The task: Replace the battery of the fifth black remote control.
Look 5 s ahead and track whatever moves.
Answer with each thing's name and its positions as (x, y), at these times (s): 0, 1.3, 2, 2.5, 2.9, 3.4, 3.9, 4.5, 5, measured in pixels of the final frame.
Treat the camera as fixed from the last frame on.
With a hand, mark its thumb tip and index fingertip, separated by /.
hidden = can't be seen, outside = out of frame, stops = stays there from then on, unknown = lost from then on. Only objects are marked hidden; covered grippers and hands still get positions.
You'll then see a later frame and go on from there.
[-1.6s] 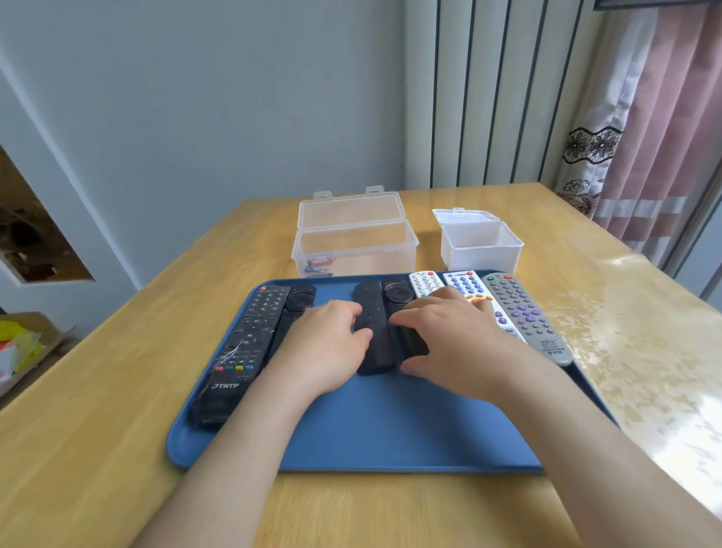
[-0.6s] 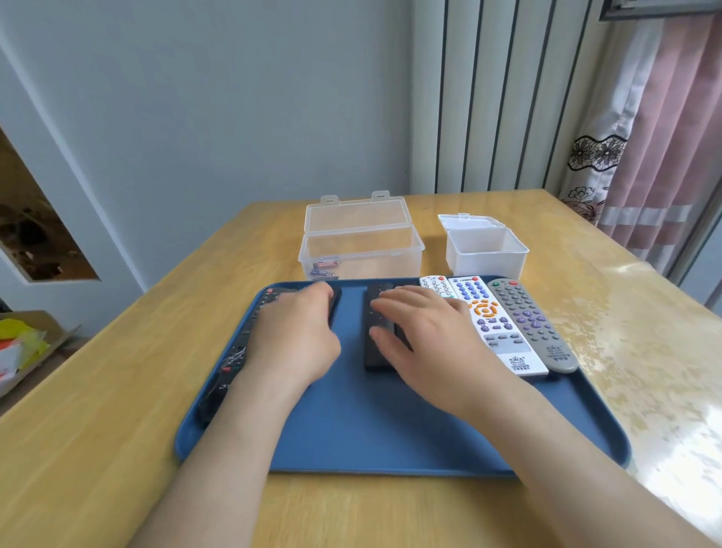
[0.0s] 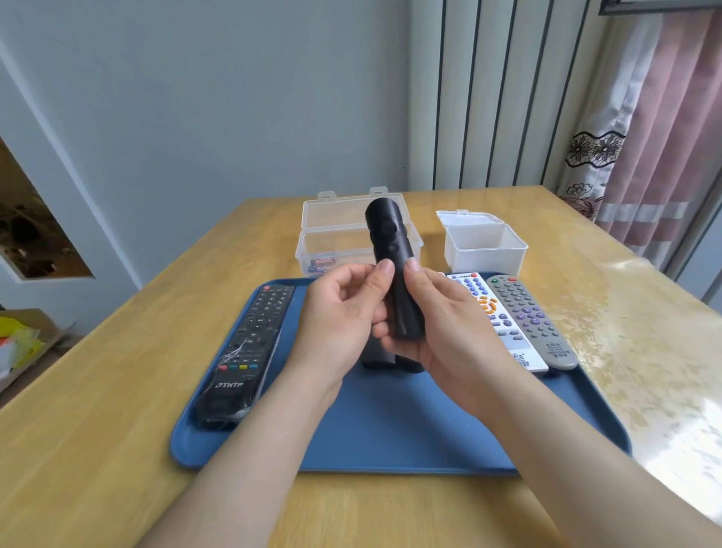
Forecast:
slim black remote control: (396, 269) (429, 269) (456, 255) (421, 263) (432, 258) (427, 264) (415, 273) (427, 339) (435, 345)
curved black battery cover: hidden (434, 290) (409, 423) stops
purple battery: hidden hidden (456, 294) (423, 305) (430, 304) (426, 304) (419, 304) (396, 299) (378, 295)
purple battery: hidden hidden (469, 294) (434, 303) (441, 303) (437, 303) hidden hidden (417, 282)
left hand: (389, 262)/(392, 279) (446, 329)/(415, 244) (440, 367)/(445, 348) (429, 324)/(421, 290) (435, 316)/(426, 289) (430, 318)/(422, 288) (424, 313)/(437, 260) (403, 275)/(408, 298) (423, 295)/(414, 267)
right hand: (404, 261)/(371, 283) (439, 254)/(406, 262) (464, 248)/(435, 251) (424, 266)/(403, 269) (430, 264)/(424, 252) (434, 264)/(414, 271) (414, 272)/(398, 276) (408, 258)/(400, 277) (412, 274)/(396, 288)

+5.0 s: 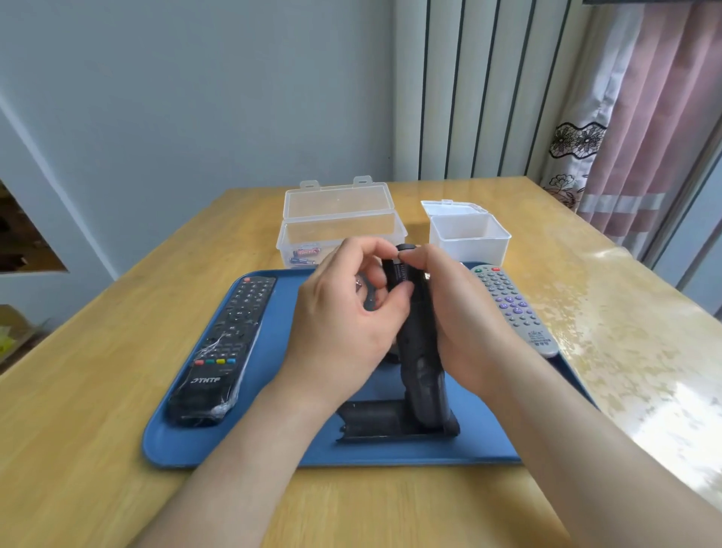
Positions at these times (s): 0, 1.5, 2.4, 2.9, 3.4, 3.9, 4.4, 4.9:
slim black remote control: (417, 336) (429, 333) (496, 252) (486, 245) (404, 260) (405, 259) (400, 263) (403, 266)
purple battery: (360, 285) (323, 283) (465, 235) stops
purple battery: (399, 271) (324, 294) (460, 230) stops
left hand: (406, 285)/(396, 256) (321, 237)/(334, 262) (459, 167)/(468, 174) (390, 190)/(399, 183) (307, 247)/(319, 245) (321, 242)/(326, 247) (322, 249)/(324, 264) (358, 233)/(321, 272)
right hand: (394, 264)/(378, 278) (381, 251)/(405, 258) (470, 203)/(477, 201) (464, 203)/(474, 196) (354, 232)/(350, 218) (353, 229)/(356, 219) (352, 229)/(354, 222) (347, 238)/(358, 229)

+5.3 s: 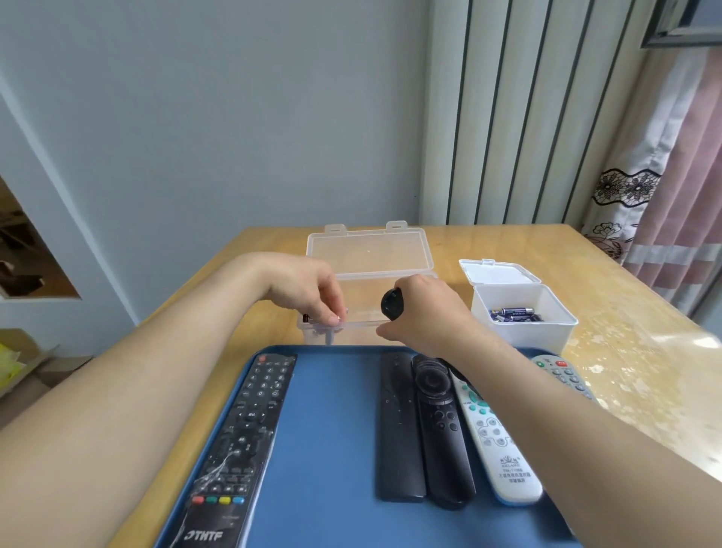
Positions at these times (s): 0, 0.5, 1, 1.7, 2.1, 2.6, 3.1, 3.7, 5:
slim black remote control: (397, 308) (454, 335) (540, 469) (547, 534) (506, 495) (511, 507) (523, 506) (507, 499) (506, 494)
red and silver battery: (329, 334) (334, 293) (448, 350) (437, 392) (433, 397) (451, 407) (449, 400) (504, 437) (501, 394)
red and silver battery: (308, 319) (313, 272) (335, 312) (395, 420) (398, 421) (401, 423) (394, 427) (444, 422) (402, 411)
left hand: (341, 322)/(343, 329) (326, 280)/(340, 274) (399, 335)/(437, 329) (447, 386)/(434, 356) (430, 380)/(413, 365) (454, 388)/(436, 374) (477, 434)/(461, 367) (532, 481)/(512, 402) (431, 420)/(441, 364)
right hand: (380, 326)/(399, 307) (389, 287)/(393, 275) (451, 368)/(471, 357) (442, 426)/(482, 394) (470, 436)/(457, 388) (480, 404)/(442, 397) (462, 417)/(439, 392) (493, 371)/(450, 401) (478, 395)/(441, 385)

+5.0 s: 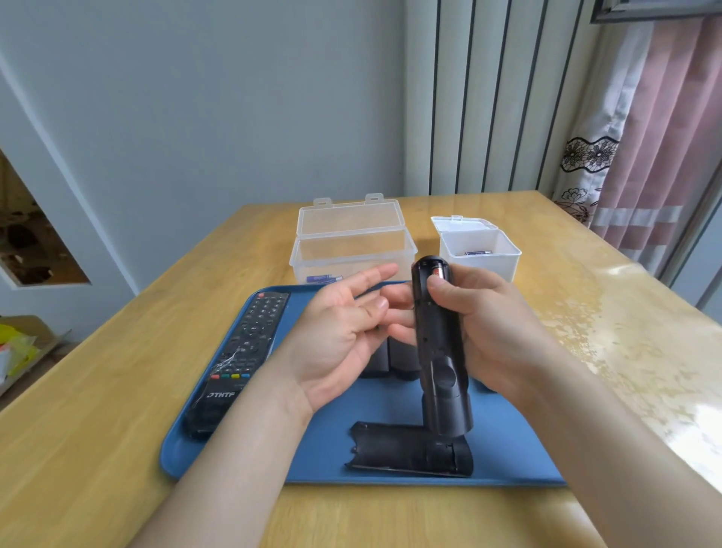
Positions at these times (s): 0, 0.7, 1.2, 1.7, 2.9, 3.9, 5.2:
slim black remote control: (441, 346) (438, 357) (432, 360) (440, 359) (423, 363) (459, 330) (443, 324)
curved black battery cover: (410, 450) (410, 450) (410, 450) (410, 450) (410, 450) (410, 450) (454, 267)
red and silver battery: (438, 278) (437, 287) (431, 306) (442, 308) (417, 306) (459, 264) hidden
red and silver battery: (368, 298) (385, 278) (382, 309) (360, 399) (402, 283) (445, 262) hidden
left hand: (389, 302)/(399, 268) (389, 281)/(377, 255) (364, 266)/(393, 258) (361, 314)/(369, 316) (410, 285)/(406, 265) (416, 313)/(408, 304) (434, 341)/(431, 305)
right hand: (421, 279)/(396, 277) (392, 294)/(388, 293) (399, 275)/(385, 285) (414, 296)/(399, 290) (404, 301)/(372, 287) (436, 273)/(426, 264) (462, 246)/(457, 253)

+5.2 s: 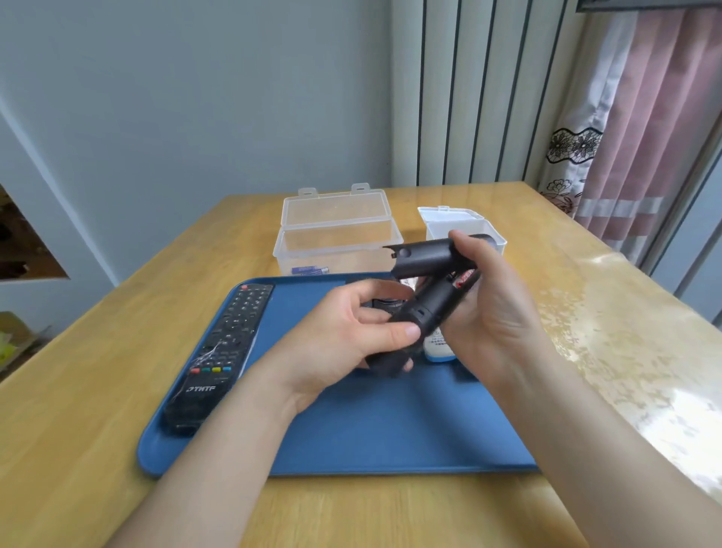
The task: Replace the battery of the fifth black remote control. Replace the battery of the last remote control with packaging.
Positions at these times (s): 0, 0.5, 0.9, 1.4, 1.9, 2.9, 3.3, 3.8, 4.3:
slim black remote control: (426, 313) (411, 282) (407, 280) (403, 275) (391, 273) (355, 258) (319, 304) (328, 322) (328, 297)
curved black battery cover: (438, 255) (445, 261) (430, 261) (426, 267) (410, 264) (382, 267) hidden hidden hidden
left hand: (417, 330)/(415, 294) (372, 292)/(394, 276) (392, 295)/(383, 271) (389, 290)/(390, 253) (381, 282)/(375, 260) (347, 260)/(292, 202) (326, 290)/(340, 286) (327, 314)/(321, 284) (265, 310)/(264, 288)
right hand: (445, 235)/(441, 241) (450, 235)/(449, 235) (436, 235)/(427, 232) (430, 251)/(436, 225) (434, 237)/(414, 223) (416, 260)/(389, 258) (344, 337)/(342, 342) (358, 348)/(352, 342) (378, 315)/(350, 297)

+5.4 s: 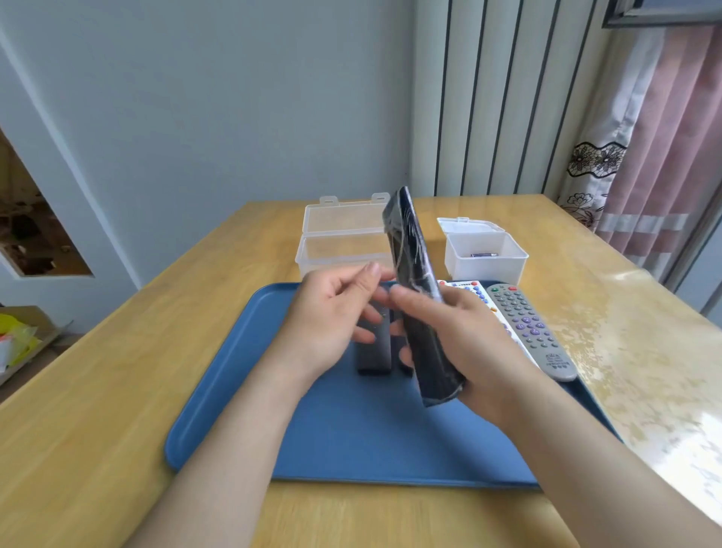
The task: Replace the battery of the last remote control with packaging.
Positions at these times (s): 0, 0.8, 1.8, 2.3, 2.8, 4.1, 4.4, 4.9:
plastic-wrapped black remote control: (421, 297) (455, 286) (491, 257) (471, 273) (457, 278) (445, 284) (468, 266) (460, 270)
flat black battery cover: hidden (450, 327) (452, 321) (374, 269) (398, 428) stops
blue and silver battery: hidden hidden hidden (442, 299) (438, 316) (420, 335) (436, 312) (432, 320)
dark purple battery: hidden hidden hidden (454, 301) (450, 314) (428, 331) (444, 309) (438, 316)
left hand: (377, 268)/(396, 267) (449, 357)/(433, 275) (449, 337)/(470, 273) (358, 284)/(373, 268) (424, 309)/(416, 296) (410, 311)/(424, 295) (430, 311)/(435, 287) (435, 308)/(435, 288)
right hand: (389, 286)/(381, 300) (450, 299)/(415, 279) (477, 296)/(468, 289) (454, 257)/(435, 260) (459, 250)/(423, 269) (438, 260)/(415, 284) (465, 241)/(426, 268) (455, 247)/(414, 270)

